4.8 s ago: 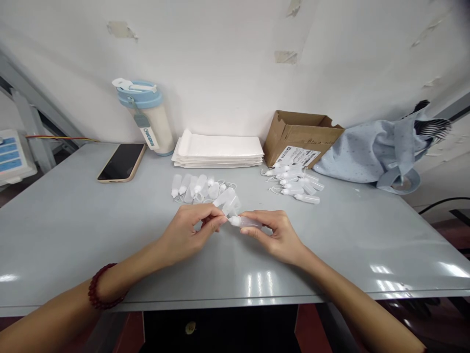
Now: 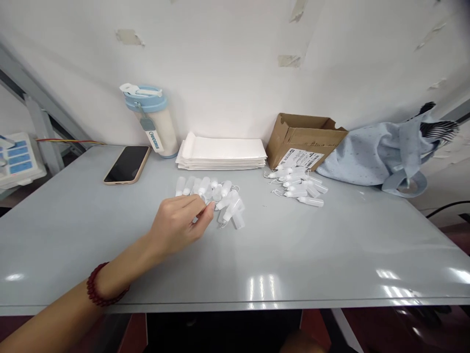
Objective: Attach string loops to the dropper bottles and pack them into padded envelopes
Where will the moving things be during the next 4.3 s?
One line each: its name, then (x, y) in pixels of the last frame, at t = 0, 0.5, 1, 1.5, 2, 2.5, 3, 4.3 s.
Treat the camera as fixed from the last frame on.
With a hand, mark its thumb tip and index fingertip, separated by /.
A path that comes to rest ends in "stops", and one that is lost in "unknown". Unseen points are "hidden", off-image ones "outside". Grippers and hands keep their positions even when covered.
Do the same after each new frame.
translucent dropper bottle with white cap: hidden hidden hidden (309, 203) (278, 201) (271, 195) (258, 204) (253, 208)
left hand: (210, 204)/(194, 223) (209, 204)/(194, 222) (210, 205)/(195, 223) (212, 206)/(197, 224) (217, 213)/(202, 229) (223, 219)/(219, 221) (227, 226)/(229, 229) (226, 217)/(231, 218)

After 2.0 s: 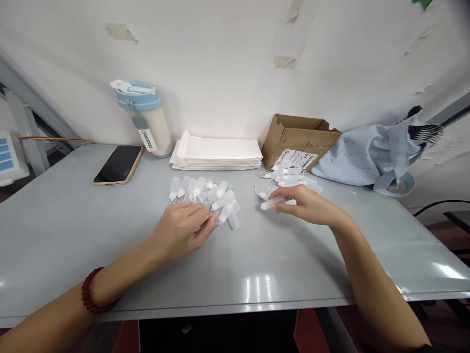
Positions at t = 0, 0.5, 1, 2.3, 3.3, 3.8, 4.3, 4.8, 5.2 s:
translucent dropper bottle with white cap: (274, 202) (267, 196) (254, 204) (250, 208) stops
left hand: (213, 214)/(197, 231) (219, 221)/(215, 223) (223, 228)/(225, 230) (222, 219)/(227, 220) (223, 218)/(226, 222) (222, 218)/(225, 222) (221, 218)/(227, 222) (222, 222)/(226, 216) (222, 218)/(225, 219)
right hand: (276, 205)/(270, 203) (268, 194)/(263, 197) (258, 201)/(250, 205) (252, 205)/(247, 210) (251, 206)/(246, 210) (250, 208)/(244, 210) (247, 215)/(242, 214) (247, 215)/(241, 214) (249, 213)/(243, 211)

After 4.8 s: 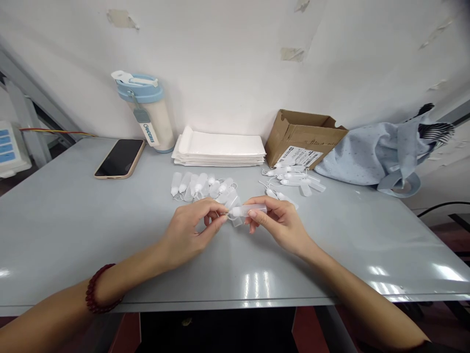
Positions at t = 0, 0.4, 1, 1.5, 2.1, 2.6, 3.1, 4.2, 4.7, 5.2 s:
translucent dropper bottle with white cap: (272, 194) (272, 194) (272, 194) (272, 194) (272, 194) (272, 194) (272, 194) (274, 200) (270, 197) (255, 218)
left hand: (224, 218)/(228, 213) (224, 215)/(227, 216) (223, 217)/(227, 220) (223, 219)/(227, 223) (226, 222)/(228, 213) (222, 220)/(225, 225) (223, 224)/(227, 230) (209, 195)/(201, 207) (214, 201)/(200, 218) (221, 210)/(224, 197)
right hand: (250, 212)/(243, 211) (251, 210)/(245, 208) (249, 214)/(241, 212) (247, 215)/(238, 214) (250, 212)/(241, 212) (248, 213)/(238, 213) (245, 217)/(238, 217) (272, 194)/(278, 198) (267, 202)/(274, 206) (250, 223)/(254, 224)

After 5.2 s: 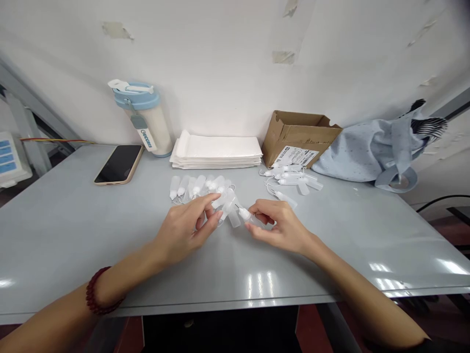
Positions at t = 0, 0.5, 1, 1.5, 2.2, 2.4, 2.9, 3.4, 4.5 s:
translucent dropper bottle with white cap: (252, 219) (251, 226) (250, 232) (249, 235) (249, 237) (249, 238) (249, 234) (248, 225) (251, 228)
left hand: (218, 212)/(222, 199) (218, 212)/(222, 210) (222, 220)/(227, 218) (223, 222)/(229, 220) (219, 221)/(229, 223) (213, 220)/(229, 223) (217, 223)/(229, 224) (223, 221)/(228, 224) (225, 224)/(227, 230)
right hand: (248, 224)/(252, 224) (248, 232)/(254, 232) (248, 238)/(261, 241) (248, 240)/(261, 241) (248, 244)/(266, 243) (249, 245)/(267, 243) (247, 243)/(260, 243) (243, 232)/(247, 229) (244, 233)/(246, 227)

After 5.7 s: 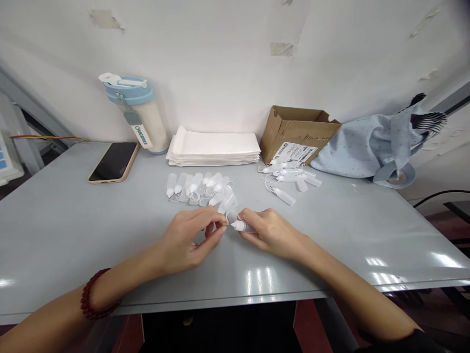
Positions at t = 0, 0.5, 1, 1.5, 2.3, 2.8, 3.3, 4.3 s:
translucent dropper bottle with white cap: (246, 227) (245, 228) (242, 232) (214, 223) (186, 214) (187, 215) hidden hidden
translucent dropper bottle with white cap: hidden hidden hidden hidden (225, 260) (222, 251) (209, 225) hidden
translucent dropper bottle with white cap: (283, 196) (283, 196) (283, 196) (283, 196) (284, 193) (280, 191) (268, 190) (243, 217)
left hand: (222, 227)/(227, 230) (222, 229)/(227, 231) (223, 232)/(229, 236) (197, 218)/(193, 226) (174, 209)/(156, 222) (213, 253)/(213, 251) (211, 214)/(210, 211) (218, 215)/(224, 225)
right hand: (242, 228)/(242, 228) (244, 226)/(243, 230) (246, 229)/(243, 232) (244, 226)/(251, 208) (283, 197)/(288, 194) (277, 194)/(284, 198) (264, 196)/(266, 190) (241, 225)/(240, 215)

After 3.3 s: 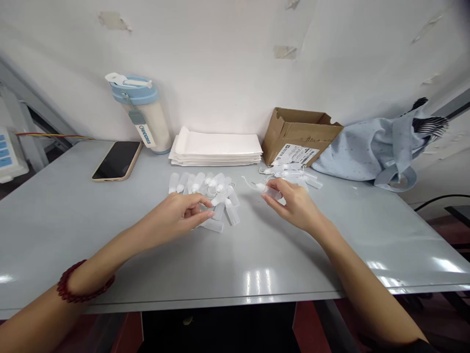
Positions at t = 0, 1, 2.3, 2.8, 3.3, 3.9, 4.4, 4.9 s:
translucent dropper bottle with white cap: (269, 191) (245, 217) (243, 219) (243, 220) (246, 214) (246, 216) (245, 219) (244, 220)
left hand: (213, 213)/(212, 210) (220, 215)/(225, 224) (222, 218)/(224, 230) (223, 221)/(224, 234) (223, 221)/(227, 219) (221, 218)/(222, 226) (221, 224)/(221, 233) (221, 224)/(222, 233)
right hand: (265, 197)/(267, 191) (242, 225)/(242, 215) (241, 225)/(242, 218) (240, 226)/(240, 221) (243, 220)/(242, 213) (242, 223)/(240, 218) (242, 227)/(237, 220) (242, 228)/(236, 221)

